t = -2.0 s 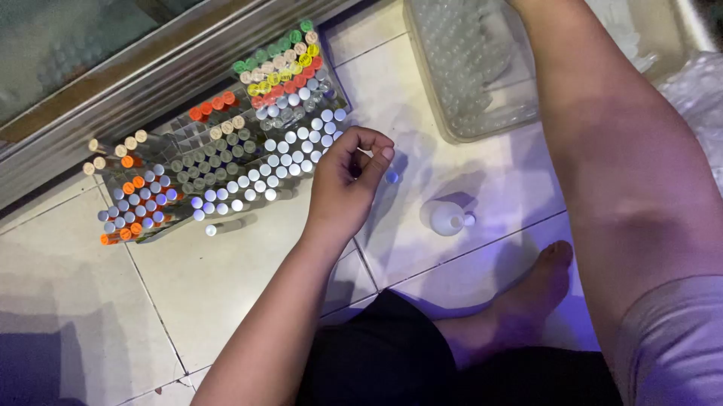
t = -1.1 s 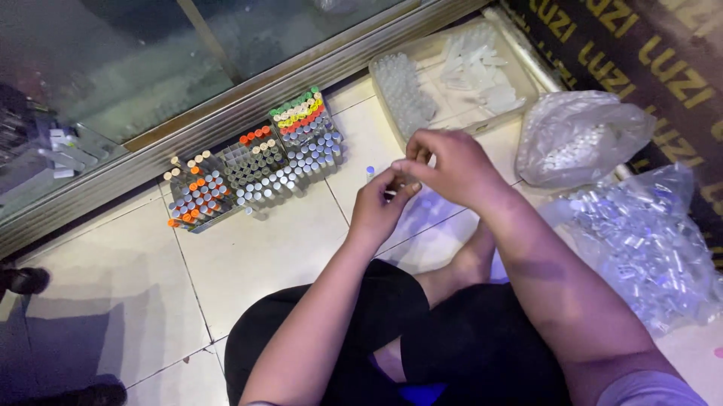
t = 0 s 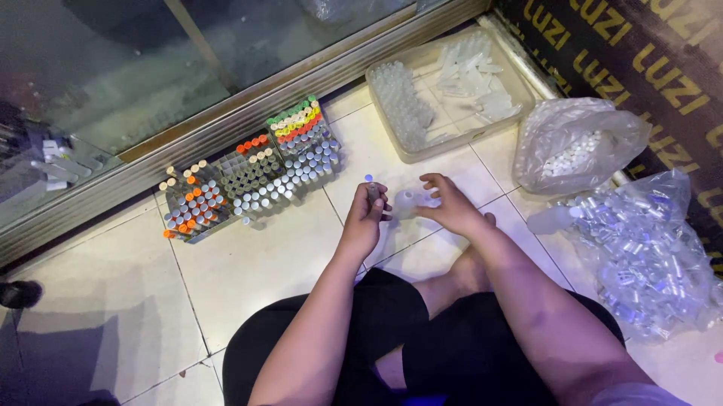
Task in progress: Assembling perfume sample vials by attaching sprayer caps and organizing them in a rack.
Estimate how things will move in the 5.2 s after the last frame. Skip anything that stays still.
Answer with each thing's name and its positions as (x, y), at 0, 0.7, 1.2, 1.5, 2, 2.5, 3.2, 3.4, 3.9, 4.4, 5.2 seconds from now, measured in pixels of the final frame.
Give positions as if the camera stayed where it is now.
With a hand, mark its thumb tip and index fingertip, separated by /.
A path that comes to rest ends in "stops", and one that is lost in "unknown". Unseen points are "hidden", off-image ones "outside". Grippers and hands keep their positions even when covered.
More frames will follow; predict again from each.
clear glass sample vial: (374, 196) (376, 197) (384, 201) (390, 205) stops
white plastic bottle: (408, 202) (410, 200) (420, 190) stops
left hand: (380, 200)/(384, 192) (383, 197)/(388, 198) (393, 200)/(397, 199) (401, 202)/(401, 206) stops
right hand: (418, 212)/(422, 180) (394, 214)/(403, 189) (404, 202)/(415, 175) (409, 203)/(415, 176) (412, 206)/(412, 177) (414, 202)/(412, 175) (417, 197)/(413, 174) (418, 197)/(413, 174) (420, 195)/(413, 174) stops

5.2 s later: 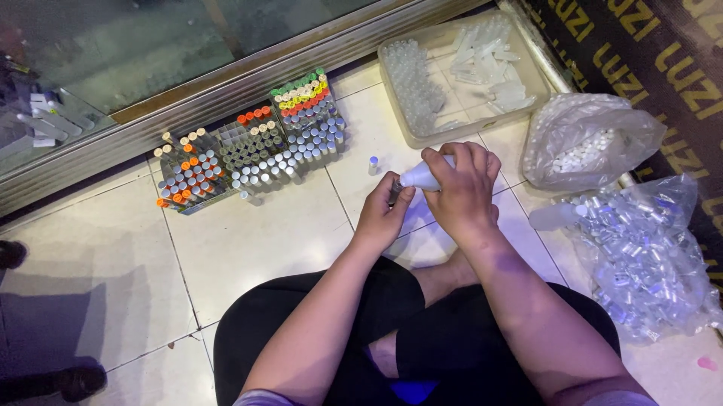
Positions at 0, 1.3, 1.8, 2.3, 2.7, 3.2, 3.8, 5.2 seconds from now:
right hand: (432, 177)/(424, 156) (434, 178)/(425, 156) (433, 178)/(424, 157) (434, 177)/(424, 157) (435, 177)/(424, 156) (435, 178)/(425, 157) (411, 191)/(422, 163) (423, 190)/(427, 154)

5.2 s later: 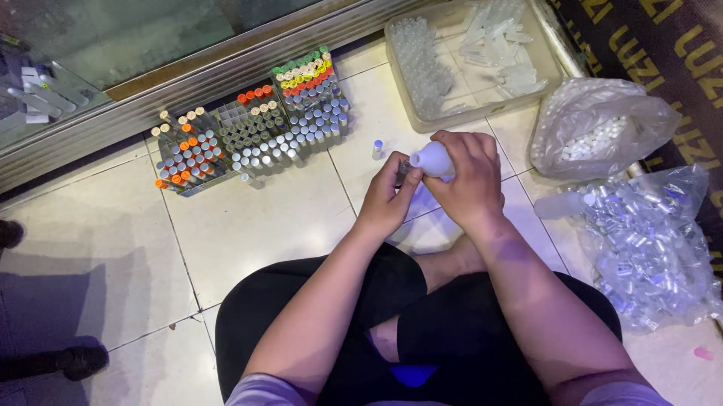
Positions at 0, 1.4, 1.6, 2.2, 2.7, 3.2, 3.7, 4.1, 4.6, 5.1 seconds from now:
right hand: (430, 175)/(435, 138) (445, 164)/(440, 135) (446, 163)/(440, 135) (447, 161)/(441, 135) (449, 162)/(441, 135) (449, 161)/(441, 134) (449, 161)/(442, 135) (449, 162)/(441, 135) (444, 168)/(440, 136) (421, 174)/(431, 143)

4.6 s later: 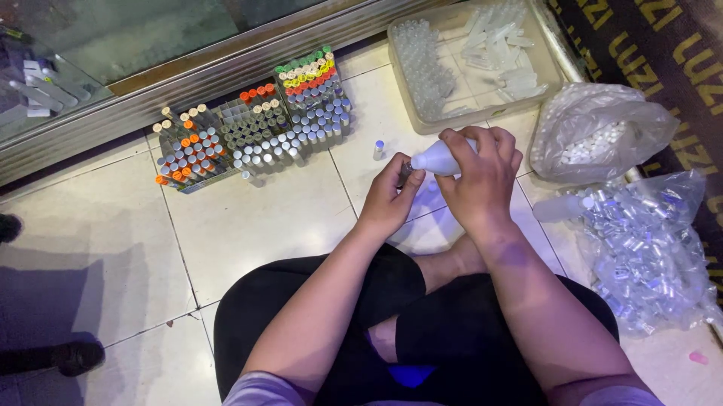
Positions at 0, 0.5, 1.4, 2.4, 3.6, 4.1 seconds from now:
clear glass sample vial: (404, 174) (398, 171) (406, 176) (517, 183) (530, 166) (468, 181)
white plastic bottle: (441, 158) (438, 158) (424, 179) (409, 177) stops
small white vial cap: hidden hidden hidden hidden (593, 141) (492, 168)
left hand: (421, 169)/(418, 176) (424, 173)/(413, 174) (408, 185)/(409, 168) (522, 183)/(529, 182) (538, 173)/(544, 167) (477, 188)/(481, 182)
right hand: (446, 169)/(442, 137) (422, 174)/(432, 144) (421, 195)/(424, 154) (583, 149)/(579, 146) (577, 151)/(579, 138) (495, 174)/(483, 162)

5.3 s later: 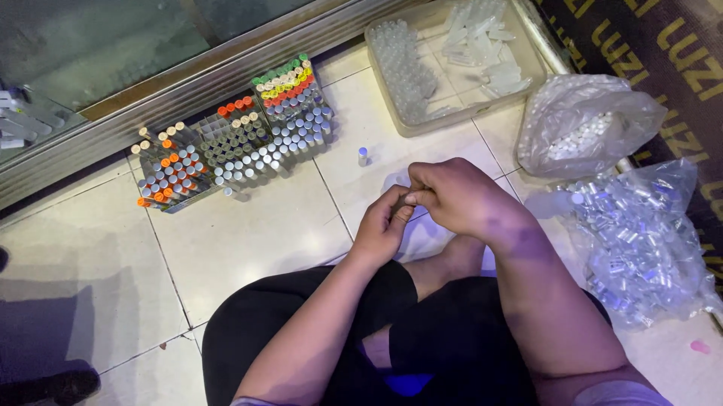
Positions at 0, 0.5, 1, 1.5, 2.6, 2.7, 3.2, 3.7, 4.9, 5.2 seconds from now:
clear glass sample vial: (402, 203) (401, 202) (403, 204) (404, 200) (374, 258) (373, 258) (387, 256) (388, 256) (421, 221) (431, 223)
small white vial cap: hidden hidden (415, 200) (412, 192) (388, 254) (387, 254) (391, 254) (395, 255) hidden hidden
left hand: (412, 204)/(417, 204) (412, 203)/(416, 206) (415, 209)/(417, 204) (413, 205)/(414, 200) (375, 240)/(374, 238) (377, 244)/(377, 238) (383, 260)/(382, 252) (388, 259)/(387, 246) (413, 259)/(402, 252) (418, 255)/(416, 245)
right hand: (415, 198)/(418, 195) (415, 199)/(416, 201) (421, 202)/(420, 201) (414, 200)/(414, 189) (387, 257)/(390, 252) (386, 261)/(390, 253) (386, 269)/(391, 257) (397, 265)/(398, 250) (434, 220)/(432, 212) (440, 210)/(440, 207)

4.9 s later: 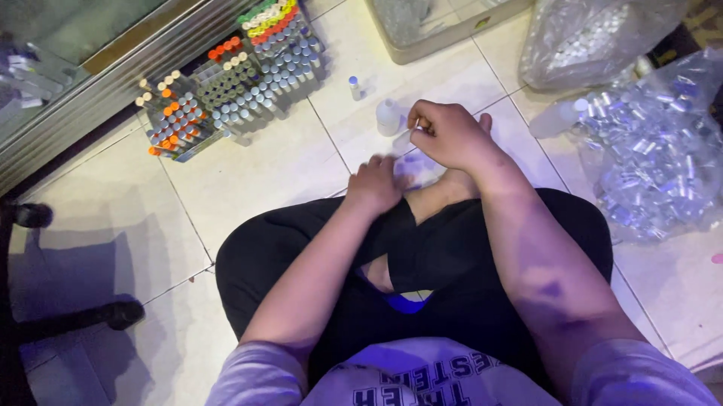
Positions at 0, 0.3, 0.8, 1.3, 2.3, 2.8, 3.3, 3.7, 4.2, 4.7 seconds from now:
clear glass sample vial: (404, 138) (415, 140) (390, 134) (387, 129) (385, 127) (389, 130) (385, 128) (383, 125) (408, 152) (481, 176)
small white vial cap: hidden hidden (392, 127) (390, 119) (387, 118) (394, 122) (388, 121) (384, 117) (409, 143) (486, 169)
left hand: (408, 186)/(398, 182) (407, 176)/(406, 168) (399, 142)/(405, 136) (396, 133)/(402, 134) (393, 128)/(398, 132) (395, 132)/(401, 133) (391, 130)/(397, 134) (388, 128)/(395, 133) (406, 152)/(420, 154) (480, 184)/(489, 182)
right hand: (417, 134)/(416, 128) (423, 124)/(424, 122) (384, 121)/(372, 107) (414, 113)/(413, 91) (425, 124)/(398, 136) (434, 114)/(404, 127) (434, 116)/(406, 126) (454, 112)/(437, 115) (473, 118)/(486, 137) (628, 186)/(620, 179)

